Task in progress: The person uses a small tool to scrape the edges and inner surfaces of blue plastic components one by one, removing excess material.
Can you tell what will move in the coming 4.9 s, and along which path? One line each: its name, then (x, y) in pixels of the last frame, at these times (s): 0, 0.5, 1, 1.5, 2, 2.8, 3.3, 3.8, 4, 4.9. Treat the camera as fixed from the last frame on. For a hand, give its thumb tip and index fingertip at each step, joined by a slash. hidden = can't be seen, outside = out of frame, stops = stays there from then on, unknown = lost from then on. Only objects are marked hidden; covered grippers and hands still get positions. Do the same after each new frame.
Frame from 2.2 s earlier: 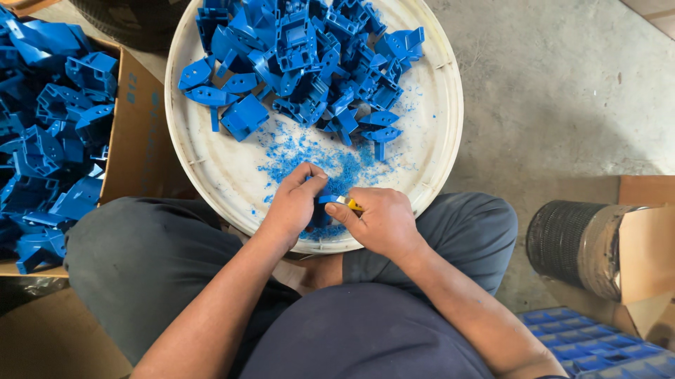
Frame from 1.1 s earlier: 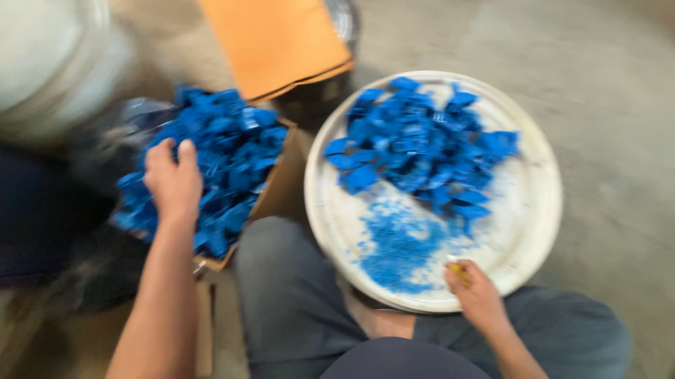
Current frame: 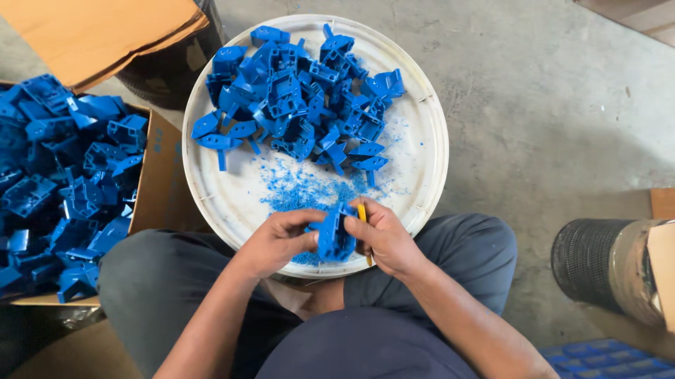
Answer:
yellow utility knife: (365, 232) (360, 223) (366, 218) (331, 216) (327, 216) (328, 219) (326, 223) stops
blue plastic component: (334, 233) (316, 228) (328, 225) (294, 215) (305, 221) stops
left hand: (318, 234)/(327, 215) (328, 221)/(325, 215) (314, 202)/(309, 215) (297, 183)/(307, 191) (313, 193)/(311, 186) (320, 195)/(316, 188) (319, 196)/(317, 188) stops
right hand: (349, 220)/(347, 213) (340, 228)/(358, 230) (346, 220)/(363, 227) (327, 217)/(322, 212) (310, 233)/(316, 212) (299, 250)/(325, 220) (300, 248)/(327, 225) (299, 248)/(326, 223) (298, 248)/(324, 224) (299, 246)/(327, 228)

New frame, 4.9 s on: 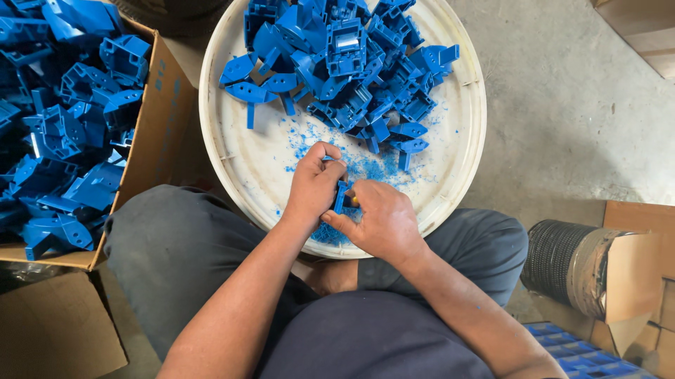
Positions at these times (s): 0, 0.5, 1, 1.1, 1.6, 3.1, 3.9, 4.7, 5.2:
yellow utility knife: (354, 200) (354, 204) (353, 208) (351, 212) (375, 186) (362, 189) (361, 195) (366, 185) (363, 191)
blue plastic component: (341, 196) (340, 194) (340, 193) (339, 192) (342, 182) (348, 184) (350, 180) (348, 171) (346, 175)
left hand: (343, 165)/(342, 160) (341, 163)/(340, 160) (341, 162)/(338, 158) (340, 162)/(337, 157) (331, 151)/(340, 160) (343, 153)/(339, 175) (342, 151)/(335, 174) (335, 160)/(340, 163) (338, 169)/(342, 169)
right hand: (324, 219)/(355, 203) (324, 218)/(356, 208) (324, 217)/(358, 215) (323, 217)/(357, 216) (351, 190)/(365, 188) (333, 210)/(365, 198) (340, 201)/(364, 204) (340, 192)/(361, 191) (342, 190)/(364, 202)

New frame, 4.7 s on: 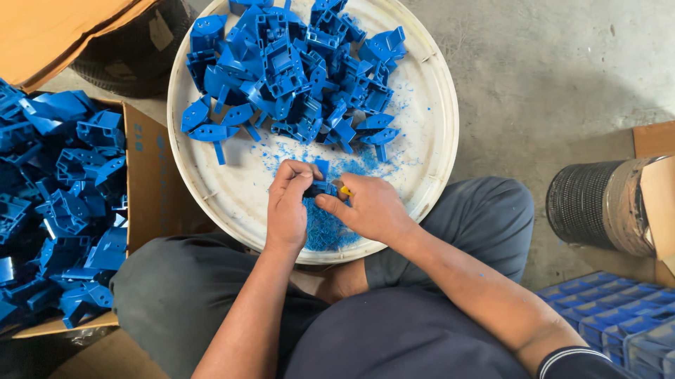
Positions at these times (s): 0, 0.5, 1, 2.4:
blue plastic component: (321, 182) (320, 185) (320, 194) (324, 200)
right hand: (318, 203)/(342, 197) (321, 201)/(348, 206) (321, 212)/(339, 205) (310, 242)/(337, 201)

